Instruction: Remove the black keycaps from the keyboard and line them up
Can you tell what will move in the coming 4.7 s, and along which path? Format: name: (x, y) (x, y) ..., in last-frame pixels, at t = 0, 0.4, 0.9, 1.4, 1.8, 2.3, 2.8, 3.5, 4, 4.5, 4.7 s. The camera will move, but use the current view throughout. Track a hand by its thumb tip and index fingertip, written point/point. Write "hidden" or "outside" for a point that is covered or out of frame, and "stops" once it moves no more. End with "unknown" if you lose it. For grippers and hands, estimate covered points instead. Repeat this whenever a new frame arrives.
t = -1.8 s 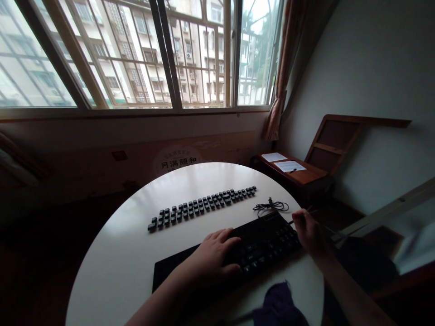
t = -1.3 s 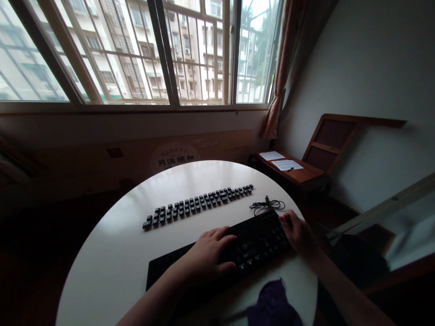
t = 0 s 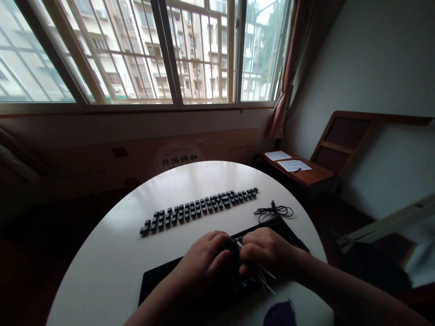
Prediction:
metal wire keycap puller: (253, 263) (237, 249) (245, 246) (243, 246) (240, 250) (265, 213) hidden hidden hidden hidden hidden
black keycap: (235, 240) (216, 231) (216, 234) (221, 238) (224, 240) (242, 195) (259, 194) stops
left hand: (230, 253)/(234, 245) (219, 236)/(220, 243) (219, 236)/(219, 246) (220, 241)/(219, 251) (222, 243)/(221, 252) (223, 247)/(219, 255) (224, 247)/(217, 259) (224, 249)/(219, 261) stops
right hand: (241, 271)/(249, 266) (229, 258)/(232, 257) (250, 251)/(238, 250) (231, 236)/(226, 235) (226, 247)/(223, 238) (249, 200)/(247, 196) (262, 196)/(265, 198) (260, 198)/(260, 192) (261, 198)/(258, 196) stops

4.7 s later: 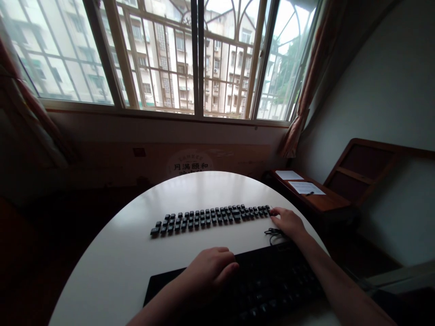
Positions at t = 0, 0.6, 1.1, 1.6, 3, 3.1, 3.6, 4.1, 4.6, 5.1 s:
metal wire keycap puller: hidden hidden hidden (294, 207) (292, 227) (293, 227) (301, 208) (189, 287) (181, 278) (176, 296)
left hand: (237, 266)/(232, 278) (237, 267)/(232, 277) (236, 268)/(232, 278) (224, 259)/(217, 264) (199, 272)/(193, 268) (201, 273)/(194, 269) (203, 268)/(194, 268) (193, 272)/(193, 268) (185, 275)/(192, 266) (186, 278)/(194, 265)
right hand: (273, 217)/(270, 214) (273, 217)/(270, 212) (273, 213)/(271, 210) (287, 201)/(282, 202) (280, 229)/(291, 238) (282, 228)/(291, 237) (299, 199)/(286, 210) (187, 314)/(175, 310) (169, 286)/(173, 290) (161, 312)/(166, 313)

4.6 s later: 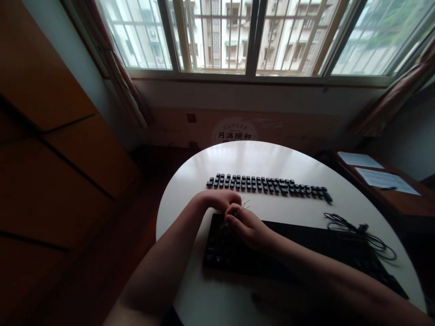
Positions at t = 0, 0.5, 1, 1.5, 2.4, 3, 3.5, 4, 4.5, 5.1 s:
metal wire keycap puller: (233, 216) (229, 226) (227, 227) (227, 239) (246, 202) (246, 201) (246, 202) (244, 203) stops
black keycap: hidden hidden hidden hidden (238, 212) (234, 205) (203, 183) (201, 189) (200, 189) (207, 189)
left hand: (233, 216)/(237, 212) (233, 219)/(238, 212) (233, 218)/(239, 213) (235, 220)/(239, 213) (240, 203)/(236, 204) (230, 207)/(225, 202) (205, 186)/(200, 183) (199, 193)/(198, 188) (197, 194)/(198, 189) (203, 193)/(201, 186)
right hand: (225, 218)/(227, 222) (219, 232)/(221, 234) (220, 230)/(222, 232) (215, 250)/(217, 247) (250, 190)/(247, 201) (250, 190)/(246, 201) (250, 190)/(247, 201) (246, 194)/(243, 202) (244, 196)/(243, 205) (242, 198)/(242, 206)

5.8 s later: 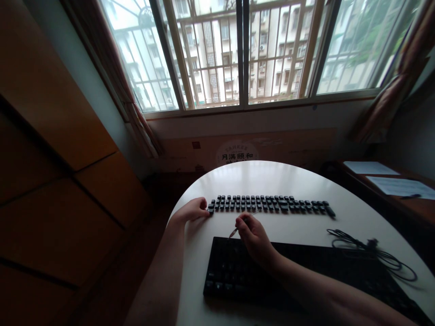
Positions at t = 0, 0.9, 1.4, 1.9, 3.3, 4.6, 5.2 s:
metal wire keycap puller: (239, 226) (238, 229) (233, 242) (229, 251) (240, 225) (247, 214) (246, 216)
black keycap: hidden hidden hidden hidden (235, 239) (230, 213) (224, 201)
left hand: (209, 215)/(205, 210) (232, 207)/(224, 214) (250, 220)/(240, 227) (252, 221)/(242, 227) (241, 206)/(234, 216) (234, 214)/(234, 214) (231, 201)/(228, 202)
right hand: (237, 219)/(238, 227) (236, 223)/(237, 230) (224, 250)/(228, 256) (222, 260)/(226, 262) (236, 216)/(238, 226) (248, 202)/(249, 211) (244, 206)/(248, 213)

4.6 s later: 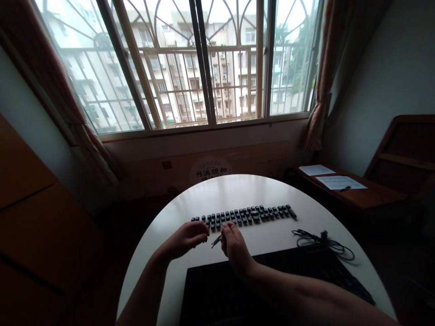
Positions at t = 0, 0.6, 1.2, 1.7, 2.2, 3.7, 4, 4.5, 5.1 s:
metal wire keycap puller: (222, 235) (221, 238) (219, 243) stops
black keycap: (205, 239) (197, 226) (207, 230) (209, 230) (207, 230) (198, 226) (198, 227) (198, 230) (199, 231)
left hand: (209, 238)/(209, 238) (204, 225)/(202, 227) (214, 233)/(208, 233) (211, 235)/(213, 231) (209, 233)/(212, 230) (201, 227)/(203, 223) (201, 228)/(202, 225) (201, 233)/(202, 231) (202, 234)/(203, 233)
right hand: (221, 223)/(224, 232) (218, 227)/(223, 234) (216, 233)/(215, 233) (217, 232)/(214, 231) (217, 234)/(213, 231) (216, 235)/(211, 231) (216, 236)/(212, 234) (215, 237)/(213, 236) (215, 238)/(214, 238)

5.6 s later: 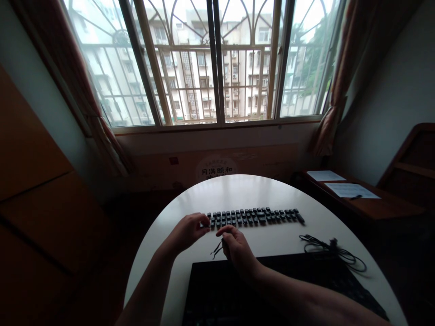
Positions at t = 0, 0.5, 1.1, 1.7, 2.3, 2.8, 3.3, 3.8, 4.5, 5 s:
black keycap: (206, 226) (207, 228) (207, 226) (207, 226) (209, 227) (209, 227) (210, 228) (211, 229) (212, 230) (213, 231)
left hand: (209, 229)/(209, 228) (209, 231)/(210, 230) (209, 229)/(209, 227) (209, 228)/(210, 228) (211, 230)/(211, 230) (211, 230)/(212, 230) (212, 231)/(213, 231) (212, 232)/(214, 231) (214, 233)/(216, 233) (215, 234)/(217, 234)
right hand: (221, 234)/(220, 235) (221, 234)/(220, 236) (222, 235)/(221, 236) (221, 235)/(220, 237) (220, 237)/(219, 239) (219, 239)/(217, 241) (217, 241)/(215, 243) (216, 243)/(214, 246) (215, 247)/(212, 250) (215, 248)/(212, 252)

